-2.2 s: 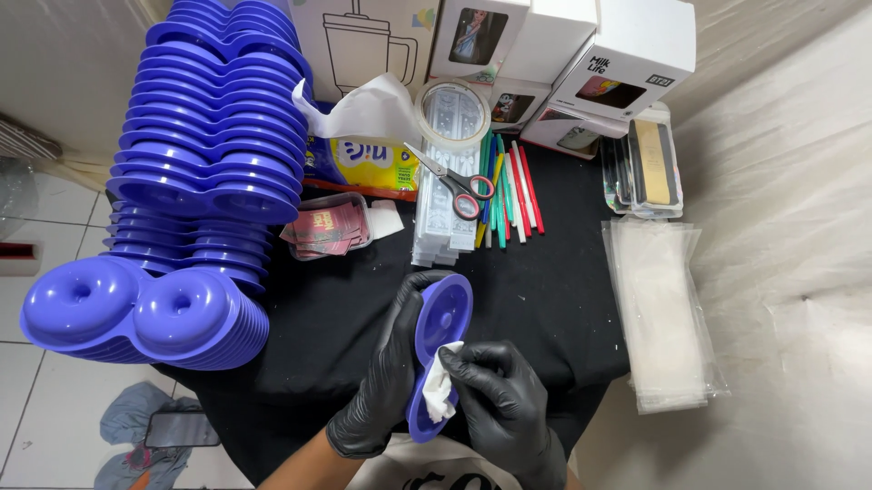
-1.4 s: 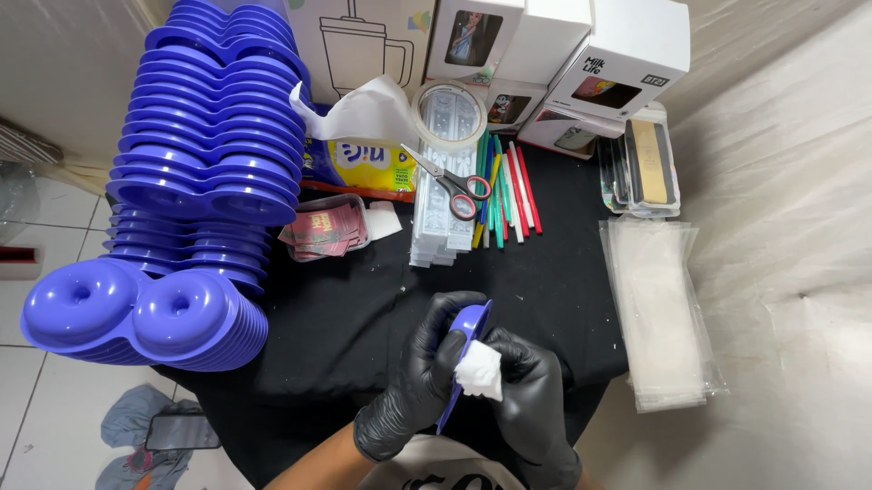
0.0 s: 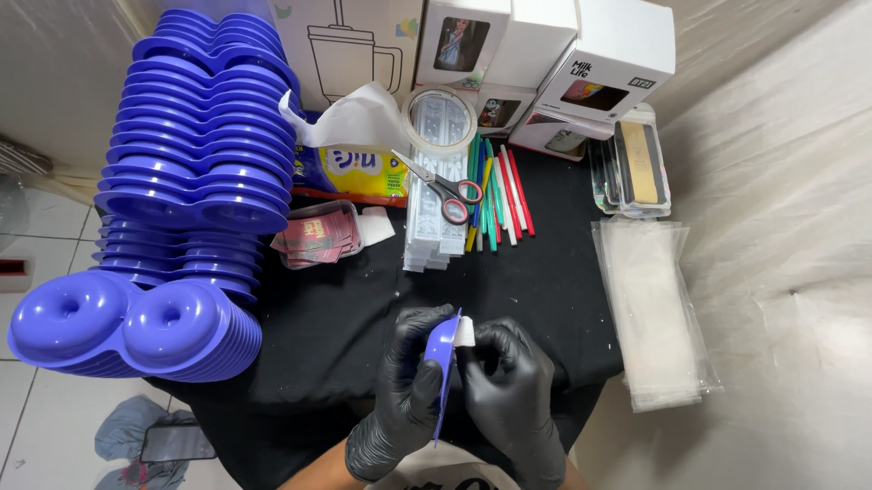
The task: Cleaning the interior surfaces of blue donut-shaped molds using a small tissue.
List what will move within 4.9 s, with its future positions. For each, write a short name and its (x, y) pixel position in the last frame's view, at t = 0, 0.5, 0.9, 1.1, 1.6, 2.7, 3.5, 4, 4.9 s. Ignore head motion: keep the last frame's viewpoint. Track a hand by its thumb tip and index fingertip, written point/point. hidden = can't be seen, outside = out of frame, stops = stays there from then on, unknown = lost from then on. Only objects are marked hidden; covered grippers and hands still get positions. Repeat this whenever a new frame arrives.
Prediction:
blue double donut mold: (443, 370) (433, 360) (429, 361) (434, 358) (441, 357) (436, 362) (425, 347) (450, 349) (451, 304)
small crumpled white tissue: (465, 332) (491, 338) (447, 359) (448, 355) (470, 323) (434, 383) (470, 383) (502, 363) (545, 334)
left hand: (432, 361)/(449, 314) (396, 322)/(421, 290) (436, 294)/(464, 290) (438, 297)/(462, 286) (440, 335)/(451, 298) (425, 298)/(455, 297) (473, 375)/(398, 300) (488, 401)/(426, 301) (466, 372)/(391, 305)
right hand: (475, 347)/(473, 351) (522, 334)/(496, 317) (473, 352)/(454, 350) (466, 351)/(444, 351) (475, 312)/(464, 333) (439, 366)/(427, 359) (449, 383)/(456, 372) (481, 363)/(489, 352) (526, 335)/(525, 343)

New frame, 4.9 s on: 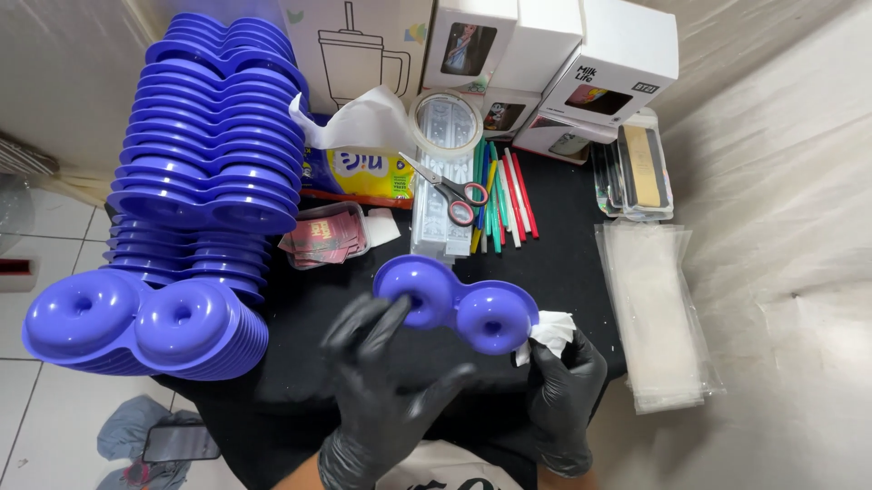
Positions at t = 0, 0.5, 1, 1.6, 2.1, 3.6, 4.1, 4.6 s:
blue double donut mold: (456, 304) (420, 300) (447, 323) (451, 352) (451, 349) (388, 301) (418, 310) (447, 341)
small crumpled white tissue: (549, 333) (485, 368) (506, 354) (504, 336) (518, 329) (466, 356) (489, 347) (487, 340)
left hand: (472, 370)/(399, 303) (416, 297)/(381, 267) (460, 327)/(421, 274) (466, 357)/(420, 308) (461, 370)/(435, 315) (392, 308)/(369, 284) (429, 315)/(415, 285) (459, 350)/(444, 321)
right hand: (530, 335)/(530, 342) (472, 368)/(478, 382) (485, 355)/(490, 369) (483, 339)/(488, 335) (495, 330)/(499, 348) (449, 357)/(459, 378) (474, 354)/(475, 345) (468, 348)/(473, 346)

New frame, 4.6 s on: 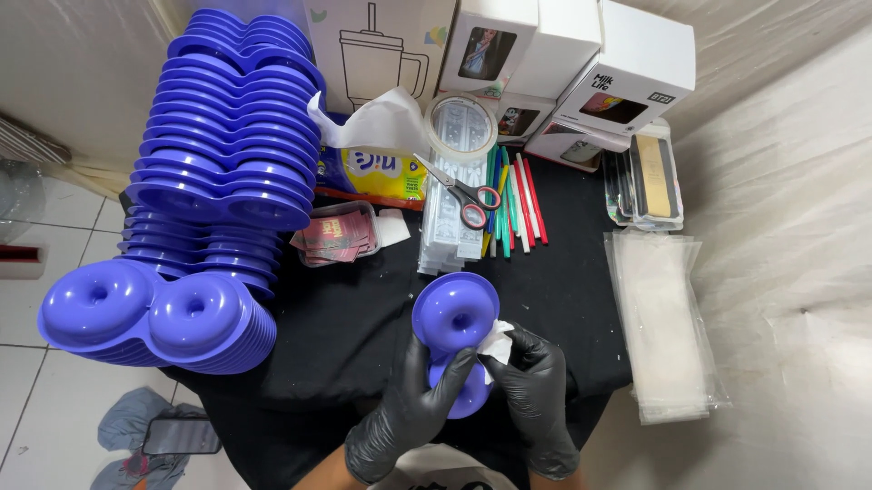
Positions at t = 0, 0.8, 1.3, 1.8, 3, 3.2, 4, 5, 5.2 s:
blue double donut mold: (456, 343) (459, 356) (436, 384) (436, 394) (405, 327) (419, 336) (457, 366) (449, 366) (443, 374)
small crumpled white tissue: (495, 344) (521, 330) (512, 341) (507, 345) (481, 369) (492, 362) (514, 340) stops
left hand: (469, 353)/(453, 323) (465, 372)/(455, 339) (448, 408)/(458, 347) (452, 400)/(451, 369) (410, 337)/(395, 307) (426, 348)/(419, 327) (466, 383)/(450, 335) (457, 383)/(442, 333) (453, 385)/(431, 329)
right hand: (475, 351)/(481, 349) (504, 334)/(503, 327) (497, 351)/(495, 347) (496, 357)/(493, 347) (468, 374)/(470, 380) (478, 364)/(490, 385) (497, 344)/(495, 352) (507, 340)/(502, 347) (506, 345)/(504, 350)

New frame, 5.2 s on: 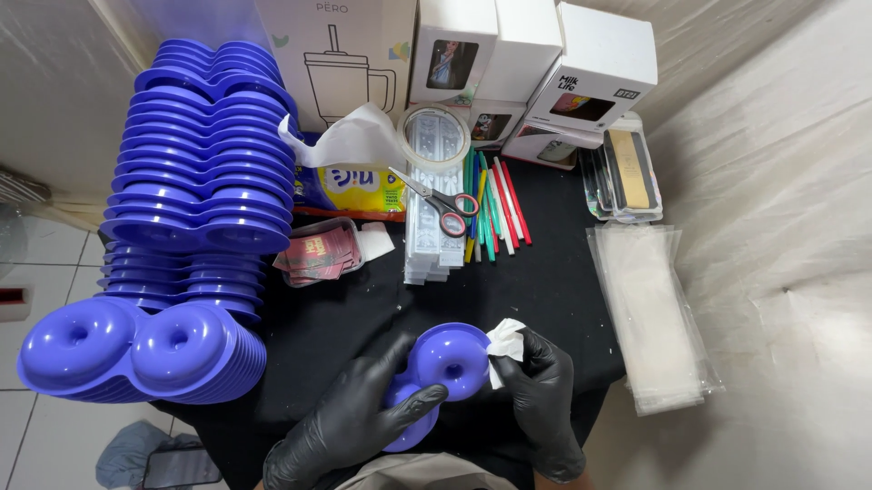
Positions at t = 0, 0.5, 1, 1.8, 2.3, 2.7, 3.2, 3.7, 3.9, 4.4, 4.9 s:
blue double donut mold: (433, 384) (425, 358) (438, 358) (439, 355) (436, 368) (419, 394) (434, 391) (401, 387) (389, 391) (414, 390) (430, 387)
small crumpled white tissue: (504, 344) (518, 341) (483, 338) (452, 359) (485, 352) (477, 348) (436, 366) (440, 390) (487, 353) (492, 350) (453, 333)
left hand: (442, 395)/(419, 340) (432, 374)/(420, 353) (443, 379)/(429, 347) (439, 379)/(422, 364) (440, 373)/(438, 368) (418, 381)/(419, 306) (426, 388)/(433, 303) (388, 365)/(417, 297) (368, 344)/(417, 292) (401, 350)/(437, 314) (427, 362)/(449, 314)
right hand: (494, 350)/(492, 356) (502, 343)/(503, 335) (489, 342)/(480, 327) (464, 354)/(458, 336) (498, 349)/(484, 341) (484, 340)/(488, 328) (444, 370)/(442, 352) (452, 387)/(444, 381) (501, 354)/(492, 345) (486, 341)/(489, 327) (471, 331)/(476, 330)

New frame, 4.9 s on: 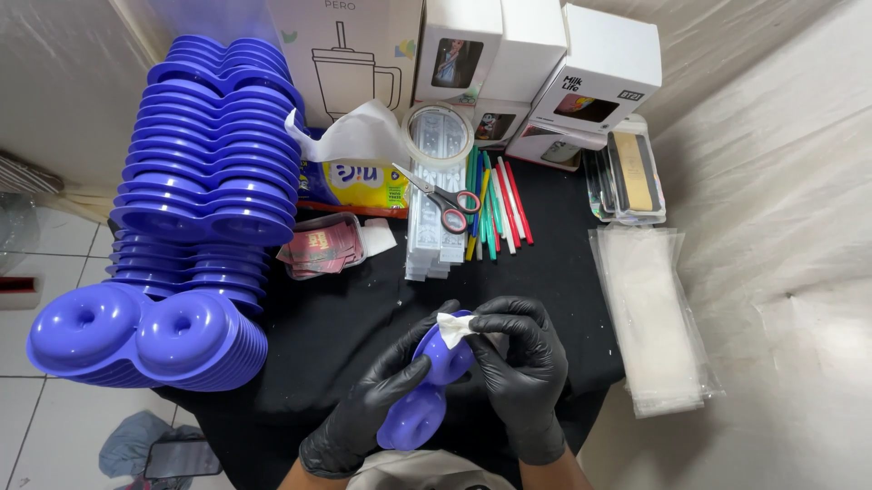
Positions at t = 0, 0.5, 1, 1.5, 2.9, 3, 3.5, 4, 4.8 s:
blue double donut mold: (429, 381) (427, 379) (427, 379) (405, 359) (436, 362) (434, 359) (428, 354) (425, 357) (433, 367)
small crumpled white tissue: (454, 328) (453, 331) (463, 331) (459, 334) (504, 326) (501, 314) (414, 335) (436, 353) (428, 323)
left hand: (427, 356)/(451, 310) (425, 355)/(447, 315) (415, 359)/(437, 317) (373, 335)/(389, 296) (437, 362)/(423, 325) (436, 373)/(408, 329) (394, 319)/(437, 312) (373, 308)/(427, 288) (409, 344)/(420, 308)
right hand: (471, 327)/(476, 325) (477, 324)/(464, 320) (485, 330)/(470, 321) (472, 347)/(464, 329) (509, 318)/(498, 316) (507, 317)/(498, 306) (425, 393)/(420, 332) (462, 407)/(443, 354) (430, 388)/(426, 330)

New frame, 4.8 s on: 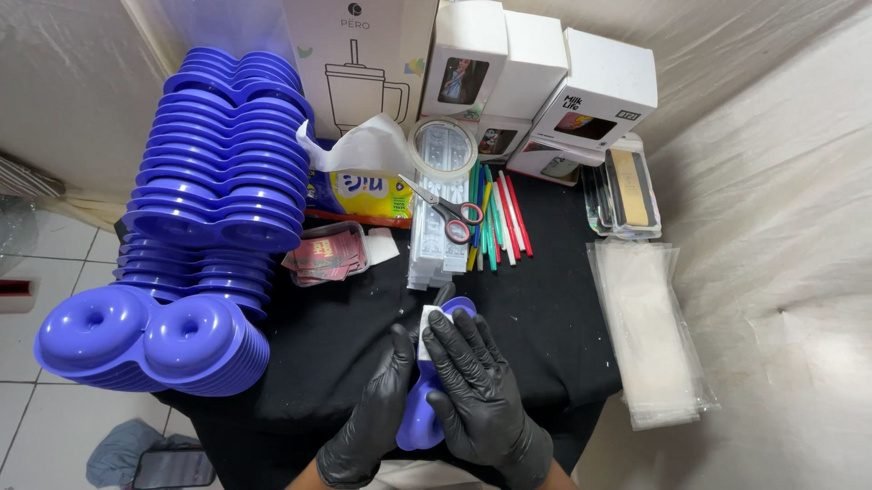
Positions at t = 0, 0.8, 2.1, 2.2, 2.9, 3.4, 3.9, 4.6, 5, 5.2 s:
blue double donut mold: (433, 374) (431, 365) (433, 363) (430, 357) (436, 380) (425, 366) (427, 353) (419, 347) (394, 337) (390, 343)
small crumpled white tissue: (431, 329) (468, 334) (411, 332) (403, 343) (449, 298) (415, 359) (465, 340) (411, 372) (399, 416) (417, 429)
left hand: (410, 351)/(421, 316) (402, 330)/(421, 317) (397, 335)/(408, 303) (390, 340)/(393, 307) (398, 337)/(425, 313) (420, 356)/(409, 308) (412, 366)/(398, 324) (428, 378)/(395, 334) (345, 334)/(392, 330) (402, 367)/(331, 337)
right hand: (432, 394)/(429, 337) (454, 373)/(448, 331) (428, 395)/(423, 340) (428, 403)/(415, 352) (463, 369)/(460, 305) (439, 399)/(413, 361) (484, 370)/(467, 340) (414, 403)/(410, 363) (409, 448)/(388, 420) (433, 452)/(414, 432)

